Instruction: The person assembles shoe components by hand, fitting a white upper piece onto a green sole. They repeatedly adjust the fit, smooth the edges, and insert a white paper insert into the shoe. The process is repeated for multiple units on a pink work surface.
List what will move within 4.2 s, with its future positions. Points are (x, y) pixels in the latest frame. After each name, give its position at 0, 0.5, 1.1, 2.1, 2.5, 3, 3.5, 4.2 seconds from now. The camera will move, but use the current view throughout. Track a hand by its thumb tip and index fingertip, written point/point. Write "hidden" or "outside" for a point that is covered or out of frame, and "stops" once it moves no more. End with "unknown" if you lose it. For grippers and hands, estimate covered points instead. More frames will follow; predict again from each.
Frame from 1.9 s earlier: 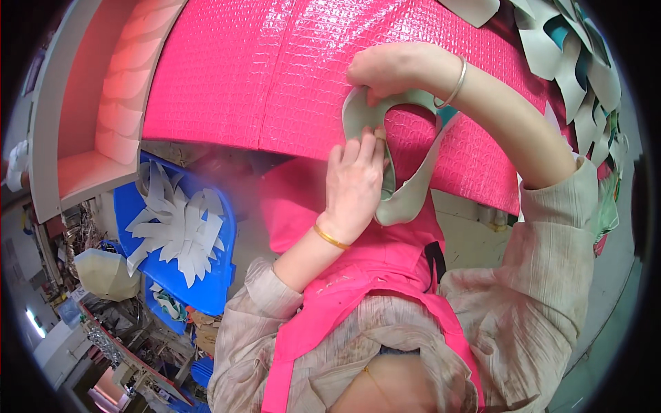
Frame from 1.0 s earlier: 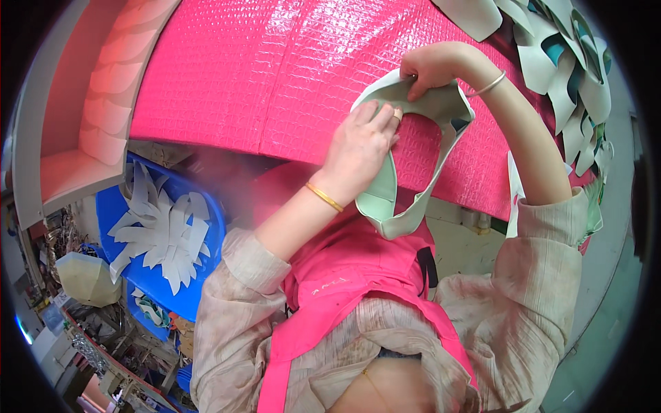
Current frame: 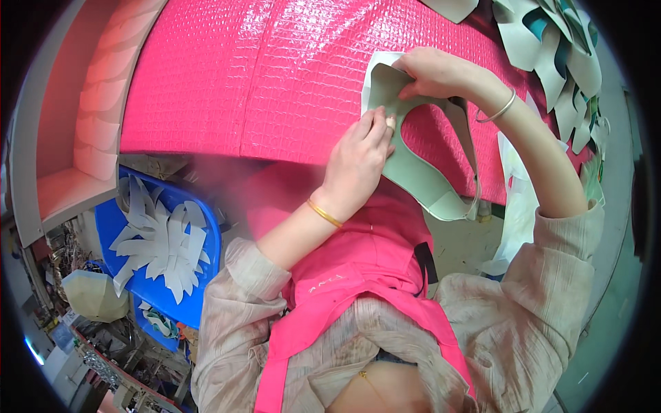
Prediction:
mint green shoe upper: (403, 145) (416, 165) (427, 163) (399, 129) (408, 101) (428, 112) (437, 118) (442, 125)
left hand: (388, 148)/(392, 118) (409, 135)/(411, 112) (419, 125)/(414, 115) (456, 96)/(449, 86) (393, 131)/(396, 109) (397, 118)/(405, 101) (407, 120)/(413, 104) (413, 127)/(421, 109)
right hand: (406, 96)/(401, 79) (408, 88)/(405, 78) (440, 102)/(449, 91) (437, 128)/(436, 112) (415, 93)/(427, 88) (418, 81)/(434, 82) (429, 97)/(439, 84) (438, 108)/(443, 87)

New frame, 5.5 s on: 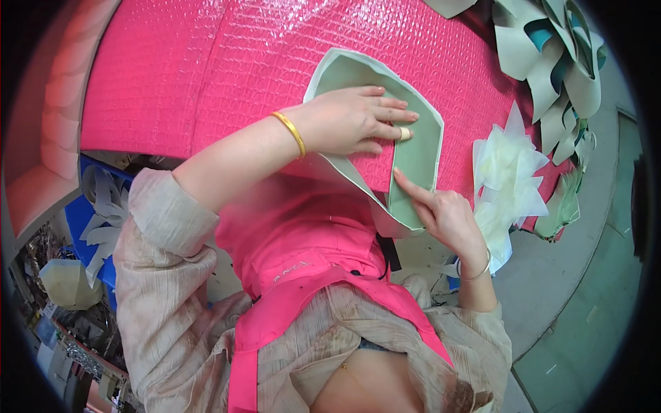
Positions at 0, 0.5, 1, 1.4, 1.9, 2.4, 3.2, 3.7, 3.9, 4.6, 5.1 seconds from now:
mint green shoe upper: (408, 150) (371, 122) (396, 110) (356, 89) (345, 75) (346, 68) (353, 110) (400, 89) (427, 91) (425, 140) (313, 110)
left hand: (378, 149)/(407, 133) (359, 104)/(379, 80) (304, 111)/(336, 93) (307, 63)/(330, 54) (304, 40)/(321, 40) (302, 29)/(319, 31) (343, 30)/(347, 39) (396, 50)/(396, 48) (399, 136)/(393, 128) (356, 241)/(356, 225) (245, 176)/(246, 161)
right hand: (421, 204)/(405, 170) (378, 157)/(385, 103) (414, 188)/(427, 134) (478, 114)/(482, 84) (338, 123)/(368, 125) (332, 121)/(347, 108) (349, 170)/(366, 183) (458, 129)/(467, 98) (463, 96)/(447, 84) (475, 84)/(459, 92) (424, 157)/(401, 122)

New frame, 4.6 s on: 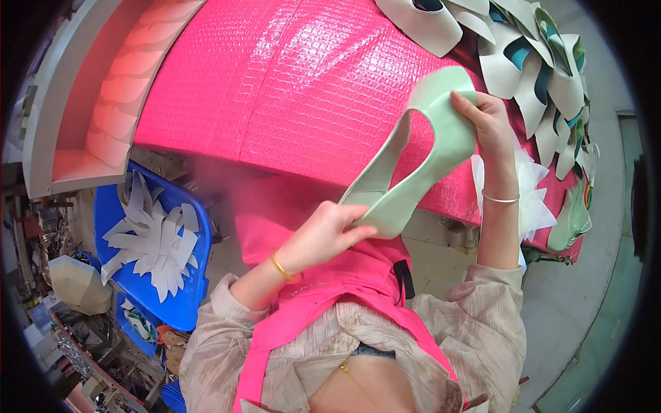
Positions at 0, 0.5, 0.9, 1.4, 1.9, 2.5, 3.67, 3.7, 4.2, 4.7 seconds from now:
mint green shoe upper: (429, 155) (338, 136) (384, 152) (350, 116) (609, 170) (582, 205) (573, 224) (572, 225) (576, 217) (576, 217)
left hand: (373, 232)/(373, 221) (285, 169)/(287, 156) (341, 174)/(350, 153) (302, 121)/(308, 109) (258, 120)/(271, 106) (245, 125)/(263, 106) (235, 128)/(254, 106) (236, 128)/(254, 106) (261, 123)/(277, 100) (252, 134)/(261, 117)
right hand: (453, 93)/(445, 104) (426, 161)/(404, 132) (425, 186)/(409, 157) (448, 162)/(445, 159) (588, 211)/(590, 204) (576, 207)/(574, 212) (575, 234)/(578, 236) (575, 236)/(578, 238) (601, 214)/(604, 209) outside

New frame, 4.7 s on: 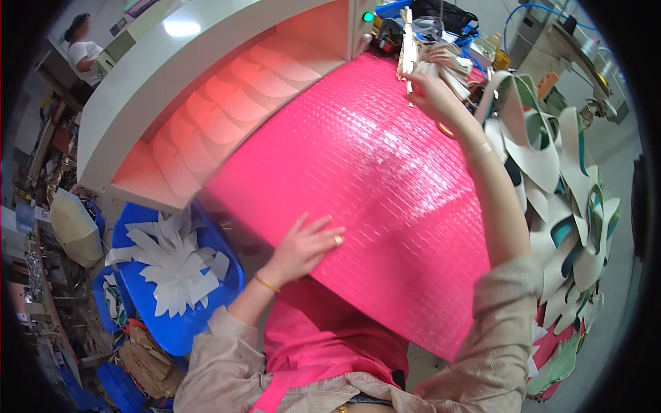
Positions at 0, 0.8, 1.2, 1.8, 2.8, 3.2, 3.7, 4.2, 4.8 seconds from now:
white shoe upper: (529, 134) (529, 134) (529, 134) (515, 146) (545, 232) (449, 326) (463, 308) stops
white shoe upper: (501, 155) (501, 155) (501, 155) (493, 181) (489, 160) stops
left hand: (325, 249)/(339, 239) (331, 255)/(341, 246) (330, 247)/(342, 237) (489, 93)/(482, 87) (500, 168)/(509, 211) (450, 315)/(469, 297) (478, 279)/(498, 269) (498, 364)/(519, 347) (501, 367)/(533, 351)
right hand: (402, 97)/(400, 76) (378, 64)/(369, 41) (489, 86)/(489, 83) (520, 112)/(522, 110) (560, 263)/(553, 253) (442, 366)/(445, 341) (528, 364)/(533, 357) (525, 367)/(529, 362) (524, 365)/(527, 363)

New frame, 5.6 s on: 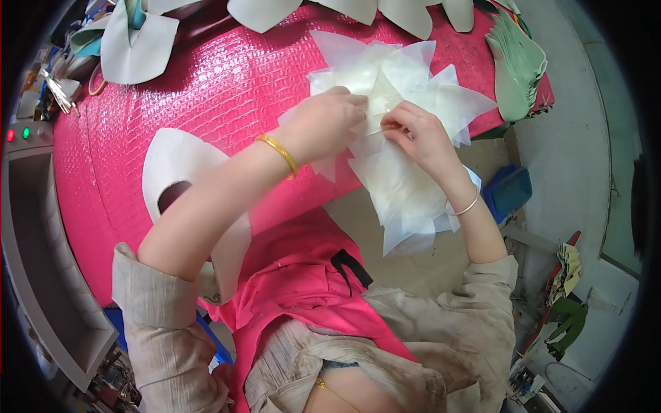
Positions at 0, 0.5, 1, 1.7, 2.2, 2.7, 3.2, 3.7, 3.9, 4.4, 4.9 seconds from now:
white shoe upper: (186, 170) (186, 170) (186, 170) (186, 170) (186, 170) (186, 170) (186, 170) (191, 185) (200, 213) (195, 224) (195, 224)
translucent white toe insert: (398, 103) (398, 103) (389, 97) (393, 101) (387, 99) (465, 173) (405, 183) (171, 121) (198, 169) (176, 200) (178, 194)
left hand: (346, 134)/(356, 118) (345, 137)/(361, 121) (344, 139)/(362, 121) (379, 162)/(377, 118) (379, 165)/(377, 117) (384, 177)/(390, 126) (414, 189)/(382, 181) (146, 180)/(151, 180) (168, 217)/(154, 205) (160, 207)/(169, 214) (171, 209)/(161, 206)
right hand: (391, 129)/(389, 123) (388, 122)/(388, 117) (406, 121)/(399, 110) (414, 130)/(412, 125) (398, 129)/(393, 120) (506, 194)/(509, 191) (377, 254)/(356, 248) (181, 131)/(180, 151) (198, 159)/(195, 168) (199, 183)/(183, 168) (199, 179)/(190, 170)

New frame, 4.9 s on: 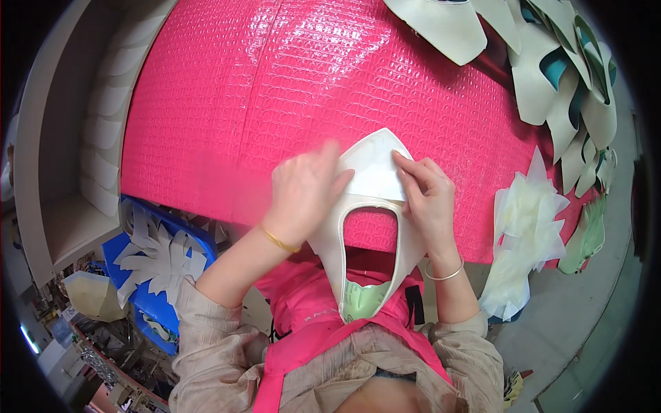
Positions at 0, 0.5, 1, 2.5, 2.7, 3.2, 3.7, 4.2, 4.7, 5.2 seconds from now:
white shoe upper: (370, 209) (372, 211) (349, 170) (397, 129) (369, 102) (408, 142) (415, 140) (418, 187) (412, 163) (416, 76)
translucent white toe insert: (374, 168) (383, 171) (366, 112) hidden (330, 56) hidden hidden hidden hidden hidden
curved white heel stiffener: hidden hidden hidden (554, 178) (536, 172) (513, 205) (516, 189) (528, 108) (520, 53) (453, 142)
left hand: (351, 175)/(339, 161) (360, 194)/(380, 157) (219, 178)/(220, 147) (361, 74)/(313, 47) (392, 212)/(355, 198) (384, 166)/(458, 175) (488, 243)/(465, 210) unknown
right hand: (403, 173)/(398, 157) (394, 222)/(402, 178) (406, 163)/(390, 150) (584, 174)/(571, 117) (565, 174)/(560, 139) (528, 238)/(572, 146) (520, 226)/(578, 130) (485, 207)/(574, 145) (429, 144)/(508, 103) (491, 189)/(511, 144)

